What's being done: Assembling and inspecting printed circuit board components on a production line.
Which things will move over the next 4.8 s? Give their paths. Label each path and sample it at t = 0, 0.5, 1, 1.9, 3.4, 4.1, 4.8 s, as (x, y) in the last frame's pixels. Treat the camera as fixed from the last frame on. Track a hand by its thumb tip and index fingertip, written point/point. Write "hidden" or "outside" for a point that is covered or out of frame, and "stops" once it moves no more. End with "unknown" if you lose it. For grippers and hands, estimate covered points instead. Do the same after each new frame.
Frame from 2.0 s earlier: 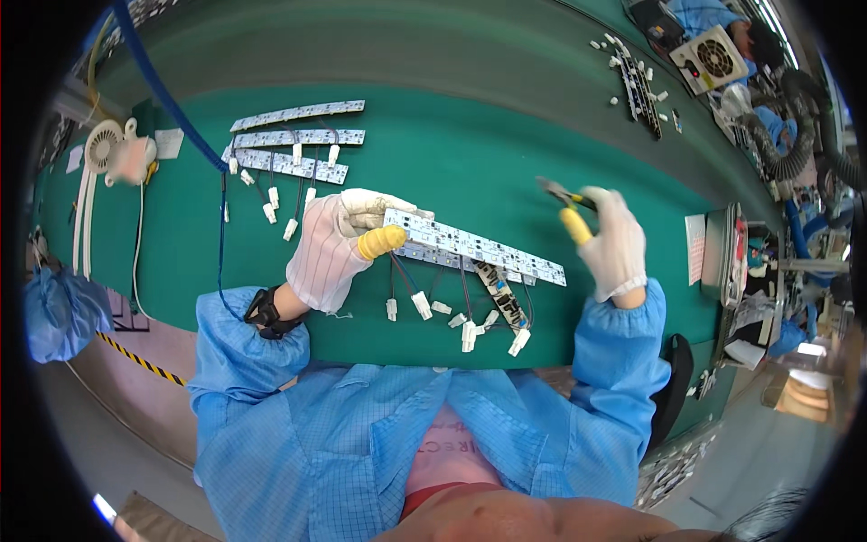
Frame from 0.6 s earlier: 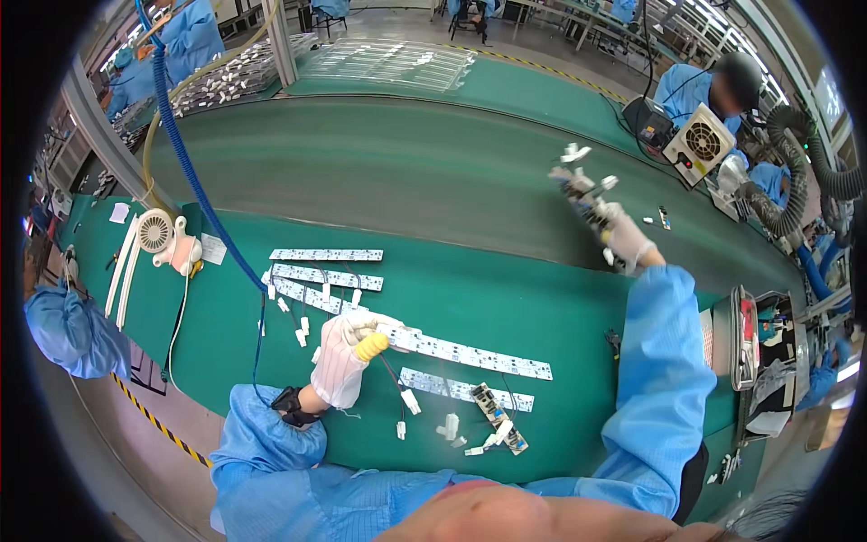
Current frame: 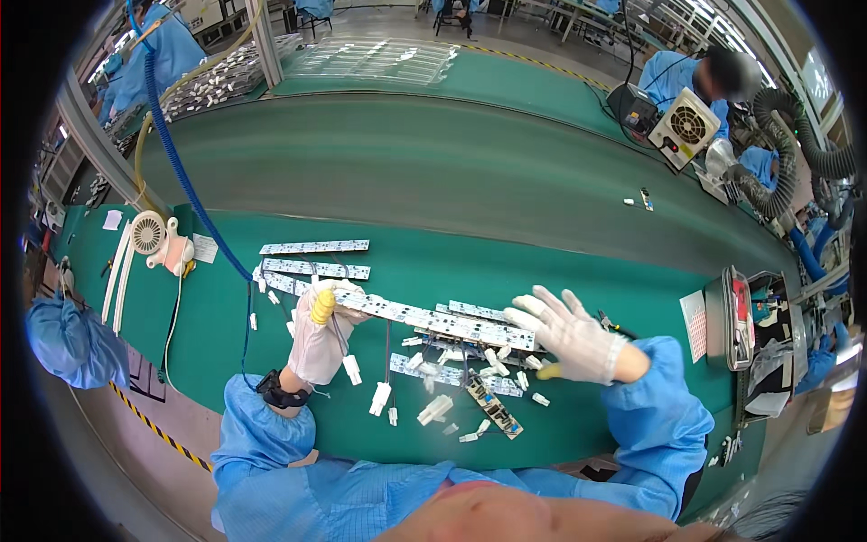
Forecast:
long white LED circuit board with wires: (431, 320) (426, 338) (441, 337) (471, 324) (457, 338) stops
short LED circuit board: (646, 199) (644, 198) (564, 199) (504, 280) stops
left hand: (318, 291)/(344, 287) (319, 290)/(341, 291) (328, 299)/(357, 297) (402, 344)/(404, 312) (378, 364)/(387, 314) (365, 354)/(375, 304) (361, 342)/(368, 297)
right hand: (543, 366)/(511, 310) (640, 198)/(656, 179) (576, 213)/(572, 207) (552, 308)/(544, 289) (561, 334)/(556, 309) (554, 343)/(554, 315) (553, 348)/(547, 318)

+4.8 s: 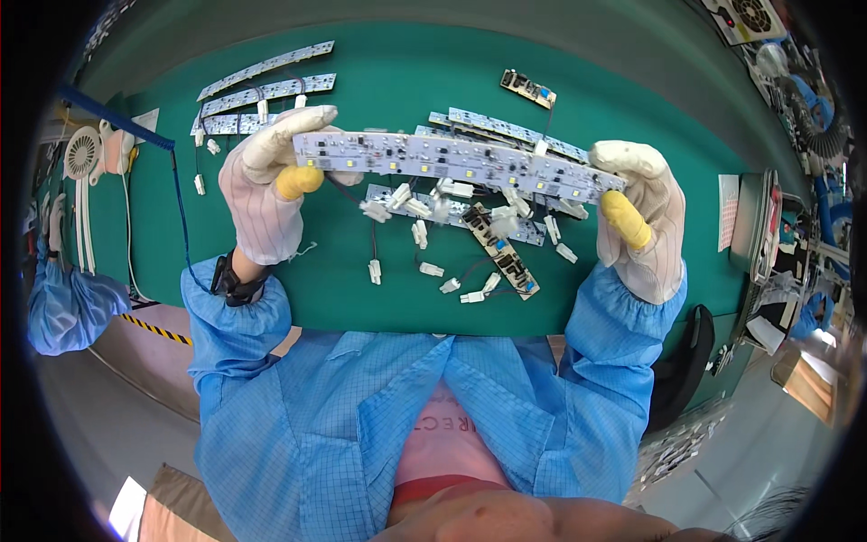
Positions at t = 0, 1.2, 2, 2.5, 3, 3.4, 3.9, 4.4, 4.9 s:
long white LED circuit board with wires: (461, 160) (592, 180) (447, 155) (433, 151) (422, 147) (415, 142) (445, 148) (518, 155) (443, 142)
left hand: (309, 180)/(327, 110) (302, 118)/(322, 90) (306, 179)/(315, 104) (323, 119)/(326, 79) (313, 169)/(328, 99) (313, 145)/(324, 93) (318, 106)/(330, 77) (307, 103)/(318, 76) (323, 147)/(341, 122)
right hand: (607, 196)/(600, 150) (602, 227)/(592, 155) (604, 187)/(587, 139) (587, 220)/(587, 158) (595, 181)/(581, 137) (592, 176)/(582, 134) (600, 212)/(569, 149) (593, 205)/(560, 150) (616, 160)/(575, 142)

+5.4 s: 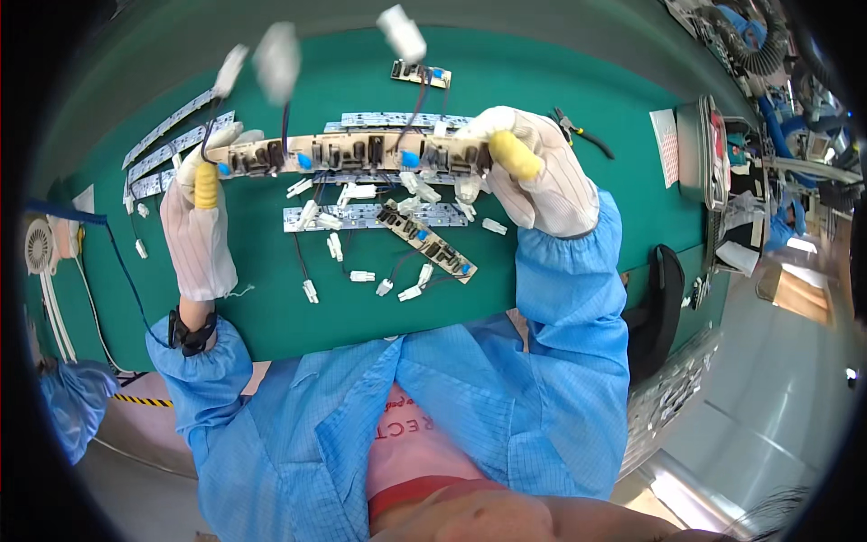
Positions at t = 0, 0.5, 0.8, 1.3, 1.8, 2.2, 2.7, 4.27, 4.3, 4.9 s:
long white LED circuit board with wires: (345, 153) (352, 147) (312, 144) (171, 100) (186, 104) (175, 130) stops
short LED circuit board: (421, 75) (421, 75) (421, 75) (421, 75) (421, 75) (421, 75) (421, 75) (421, 75) (421, 75) (349, 164)
left hand: (205, 147)/(236, 128) (211, 178)/(234, 144) (170, 188)/(233, 114) (112, 141)/(122, 119) (184, 148)/(190, 90) (187, 66)/(190, 35) outside (321, 166)/(333, 132) (310, 151)/(322, 118) (372, 224)/(337, 83)
right hand: (508, 149)/(473, 157) (511, 166)/(489, 145) (490, 157)/(466, 113) (472, 157)/(455, 115) (474, 133)/(458, 113) (477, 124)/(480, 68) (216, 365)/(173, 435) (479, 83)/(478, 59) (476, 83)/(477, 60) (383, 182)/(381, 139)

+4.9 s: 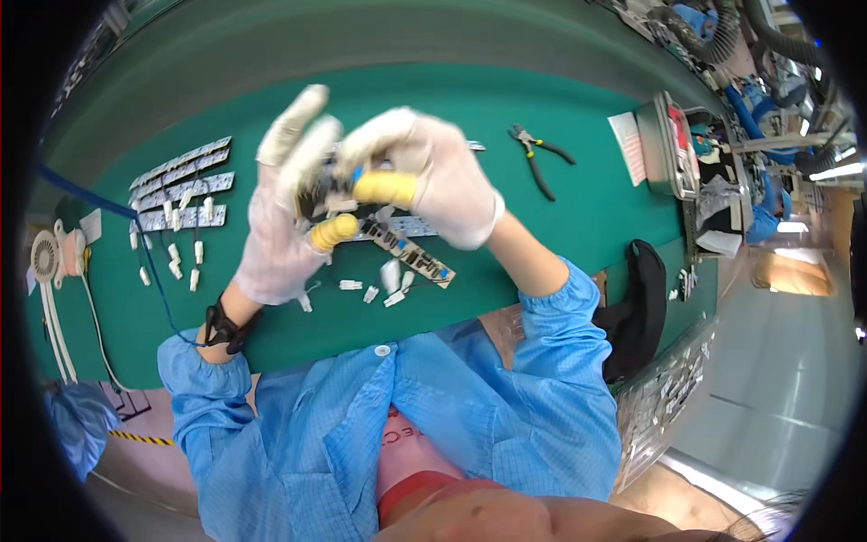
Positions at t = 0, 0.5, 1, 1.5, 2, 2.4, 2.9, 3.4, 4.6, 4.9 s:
short LED circuit board: (332, 179) (341, 211) (340, 191) stops
left hand: (351, 219)/(320, 112) (358, 244)/(343, 163) (330, 229)/(315, 171) (327, 234)/(315, 174) (323, 237)/(312, 178) (322, 240)/(310, 179) (317, 235)/(305, 179) (321, 245)/(305, 178) (330, 226)/(312, 168) (328, 234)/(303, 177)
right hand: (359, 189)/(356, 156) (368, 211)/(359, 142) (379, 210)/(369, 154) (384, 220)/(375, 156) (385, 229)/(373, 160) (379, 229)/(373, 162) (382, 232)/(376, 160) (382, 229)/(372, 162) (382, 220)/(375, 152) (382, 211)/(377, 148)

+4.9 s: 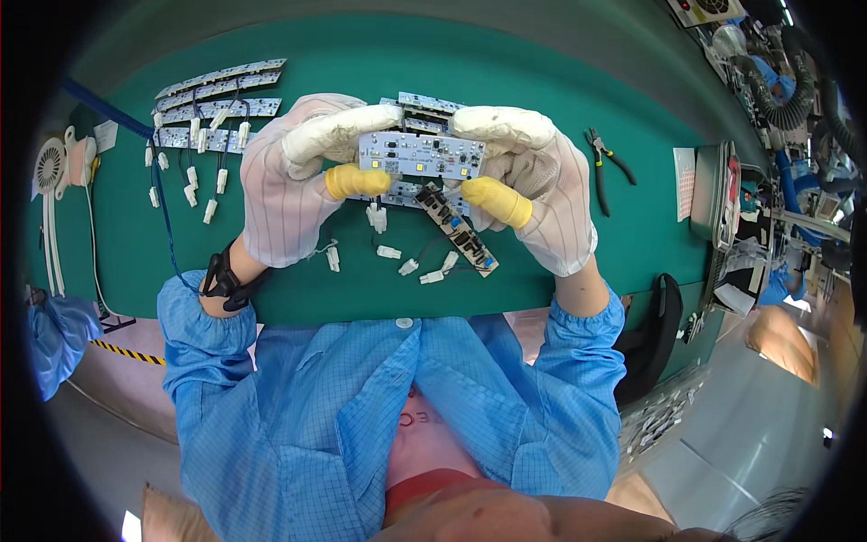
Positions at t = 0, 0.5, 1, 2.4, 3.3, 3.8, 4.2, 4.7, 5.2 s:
short LED circuit board: (421, 156) (422, 156) (422, 155) (213, 59) stops
long white LED circuit board with wires: hidden hidden hidden (490, 50) (414, 108) (378, 68) (403, 57) (395, 56) (417, 49)
left hand: (387, 193)/(374, 120) (387, 191)/(379, 116) (386, 196)/(377, 121) (326, 92)/(338, 58) (305, 122)/(316, 67) (264, 83)/(291, 64) (293, 67)/(317, 50) (280, 68)/(304, 52) (307, 56)/(332, 43)
right hand: (460, 185)/(471, 113) (462, 194)/(471, 118) (463, 186)/(469, 117) (557, 98)/(556, 83) (547, 120)/(529, 104) (722, 159)/(728, 154) (722, 205)/(724, 208) (711, 210)/(728, 202) (732, 226)/(737, 221)

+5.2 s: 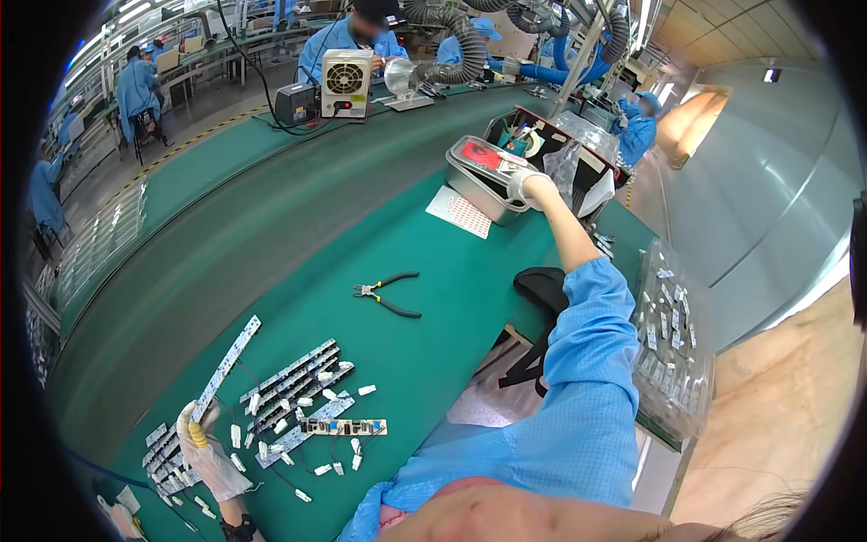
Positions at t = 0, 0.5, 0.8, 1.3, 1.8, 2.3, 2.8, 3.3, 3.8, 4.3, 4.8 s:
long white LED circuit board with wires: (225, 367) (222, 378) (225, 387) (270, 395) (268, 398) (271, 396) (268, 397) (270, 399) (216, 370) (180, 385) (179, 389)
pink and black toothbrush: hidden hidden hidden (327, 354) (323, 356) (324, 352) (319, 354) (324, 352) (335, 257) (349, 295) (351, 241)
left hand: (187, 420)/(191, 402) (189, 434)/(181, 416) (197, 437)/(182, 420) (243, 428)/(230, 414) (244, 431)/(230, 416) (249, 430)/(234, 415) (247, 432)/(231, 418) (251, 434)/(237, 417) (193, 430)/(206, 418) (183, 453)/(189, 425) (183, 453)/(189, 427)
right hand: (506, 176)/(508, 167) (535, 186)/(537, 189) (523, 178)/(510, 171) (355, 339)/(334, 338) (345, 340)/(328, 341) (345, 336)/(325, 337) (341, 334)/(321, 338) (345, 332)/(327, 335) (358, 256)/(344, 253) (366, 283)/(355, 282) (373, 253)/(360, 242)

